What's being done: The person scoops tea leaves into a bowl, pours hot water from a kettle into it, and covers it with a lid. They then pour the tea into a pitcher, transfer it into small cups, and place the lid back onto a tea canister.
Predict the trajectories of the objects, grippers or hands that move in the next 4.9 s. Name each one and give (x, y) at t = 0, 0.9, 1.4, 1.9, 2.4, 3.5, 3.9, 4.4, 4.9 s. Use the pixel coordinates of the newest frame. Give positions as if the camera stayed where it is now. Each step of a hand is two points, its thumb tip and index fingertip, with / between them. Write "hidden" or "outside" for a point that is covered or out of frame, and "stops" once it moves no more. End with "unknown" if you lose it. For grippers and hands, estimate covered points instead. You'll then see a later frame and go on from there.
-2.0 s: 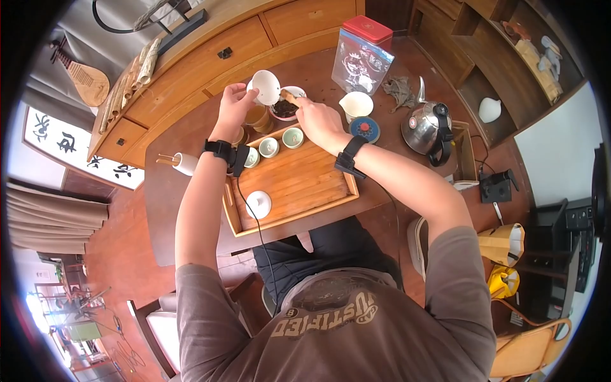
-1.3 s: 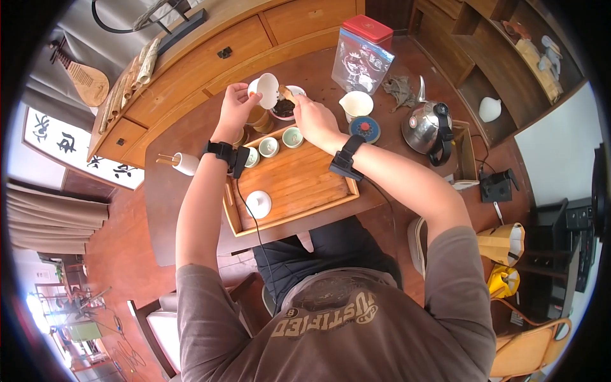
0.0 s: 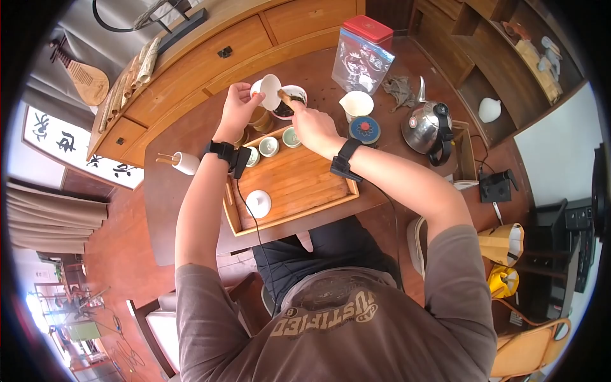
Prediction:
white gaiwan bowl: (266, 92) (249, 88) (233, 101) (213, 157) (222, 195) (269, 194) (264, 184) stops
white gaiwan lid: (258, 203) (258, 203) (258, 203) (258, 203) (255, 206) (310, 180) (310, 180) (273, 177) (257, 187)
wooden tea scoop: (287, 99) (295, 97) (302, 105) (298, 107) (304, 108) stops
left hand: (263, 93)/(248, 87) (232, 92)/(241, 92) (214, 109)/(231, 106) (194, 173)/(207, 165) (207, 208)/(213, 205) (250, 198)/(254, 192) (248, 194)/(250, 190) (237, 207)/(234, 205) (237, 210)/(243, 212)
right hand: (296, 116)/(296, 110) (300, 114)/(302, 105) (298, 119)/(306, 102) (281, 151)/(279, 134) (255, 209)/(253, 199) (306, 182)/(309, 173) (307, 183)/(309, 173) (271, 182)/(272, 170) (256, 196)/(254, 185)

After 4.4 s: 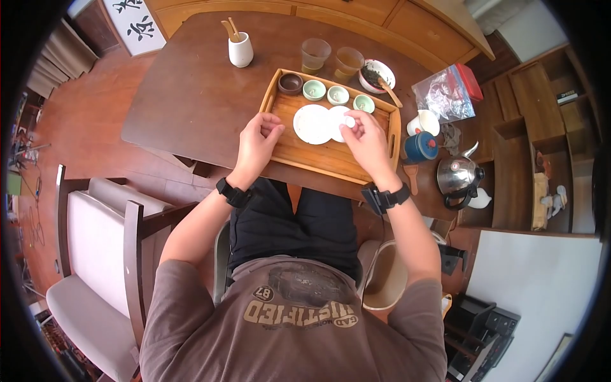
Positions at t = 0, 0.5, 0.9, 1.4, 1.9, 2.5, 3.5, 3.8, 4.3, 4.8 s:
white gaiwan lid: (340, 123) (314, 122) (313, 121) (320, 123) (316, 123) (321, 122) (319, 121) (319, 122) (322, 124) (307, 123)
blue tea canister with red-knobbed lid: (420, 147) (420, 147) (420, 147) (420, 147) (419, 148) (418, 147) (419, 146) (419, 146) (419, 147) (433, 143)
left hand: (280, 125)/(275, 121) (282, 128)/(282, 134) (284, 130)/(283, 136) (283, 129)/(283, 136) (281, 128)/(281, 137) (326, 130)/(321, 108) (323, 126)/(320, 112) (321, 126)/(319, 113) (326, 143)/(328, 105) (311, 143)/(310, 104)
right hand: (342, 127)/(348, 117) (313, 128)/(316, 117) (312, 127)/(316, 115) (331, 128)/(336, 112) (415, 151)/(434, 138) (412, 148)/(432, 139) (412, 148)/(432, 140) (412, 148)/(432, 140) (412, 149)/(432, 140) (424, 146)/(446, 137)

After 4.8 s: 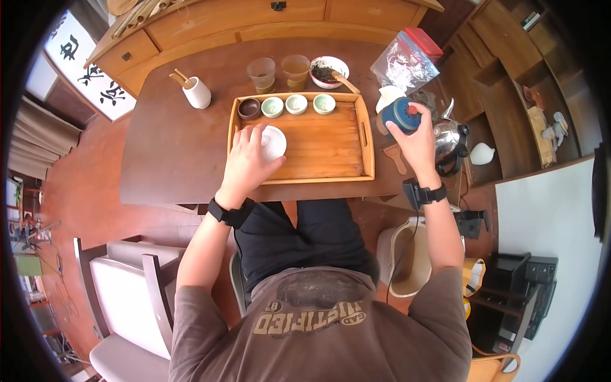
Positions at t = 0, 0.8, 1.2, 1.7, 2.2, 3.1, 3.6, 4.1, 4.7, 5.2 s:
white gaiwan bowl: (272, 144) (244, 166) (266, 176) (316, 156) (318, 155) (322, 163) (230, 171) (210, 120) stops
white gaiwan lid: (270, 141) (240, 164) (263, 173) (315, 153) (316, 152) (318, 158) (225, 168) (208, 117) stops
blue tea canister with red-knobbed lid: (400, 117) (261, 128) stops
left hand: (278, 159)/(264, 123) (252, 183)/(235, 147) (273, 193)/(261, 153) (322, 173)/(317, 138) (324, 172)/(316, 134) (323, 182)/(313, 140) (239, 190)/(219, 151) (219, 129)/(201, 110) (213, 121)/(201, 112) (209, 119)/(201, 113)
right hand: (389, 123)/(409, 106) (256, 144)/(261, 117) (275, 150)/(269, 115) (346, 150)/(345, 140) (338, 154)/(339, 145) stops

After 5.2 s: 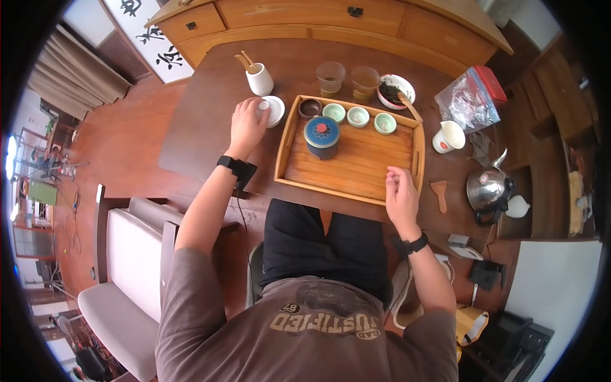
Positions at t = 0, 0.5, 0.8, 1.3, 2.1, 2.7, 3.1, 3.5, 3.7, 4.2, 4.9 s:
blue tea canister with red-knobbed lid: (322, 137) (322, 137) (322, 137) (322, 137) (321, 136) (328, 146) stops
left hand: (268, 109)/(261, 101) (267, 110)/(260, 97) (276, 130)/(277, 126) (295, 136)/(299, 141) (331, 155)/(312, 124) (332, 165)/(315, 128) (335, 165)/(318, 129) stops
right hand: (391, 179)/(391, 170) (390, 179)/(392, 170) (389, 179)/(391, 170) (388, 178)/(390, 169) (388, 178)/(390, 170) (387, 178)/(389, 169) (388, 178)/(390, 170) (389, 177)/(392, 167) (411, 168)/(419, 153) (441, 140)/(466, 124) (434, 132)/(460, 117)

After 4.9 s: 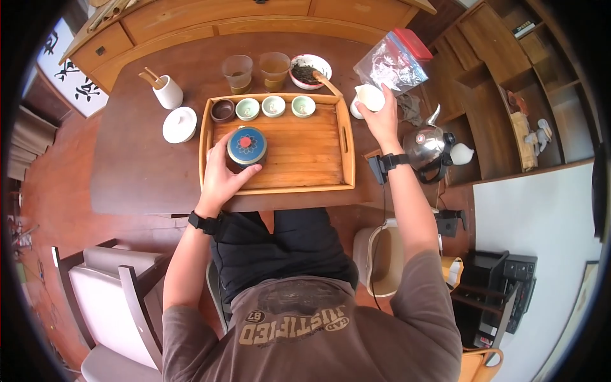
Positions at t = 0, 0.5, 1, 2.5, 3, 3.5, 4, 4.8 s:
right hand: (357, 104)/(383, 83) (360, 105)/(382, 87) (328, 158)/(330, 143) (332, 157)/(327, 147) stops

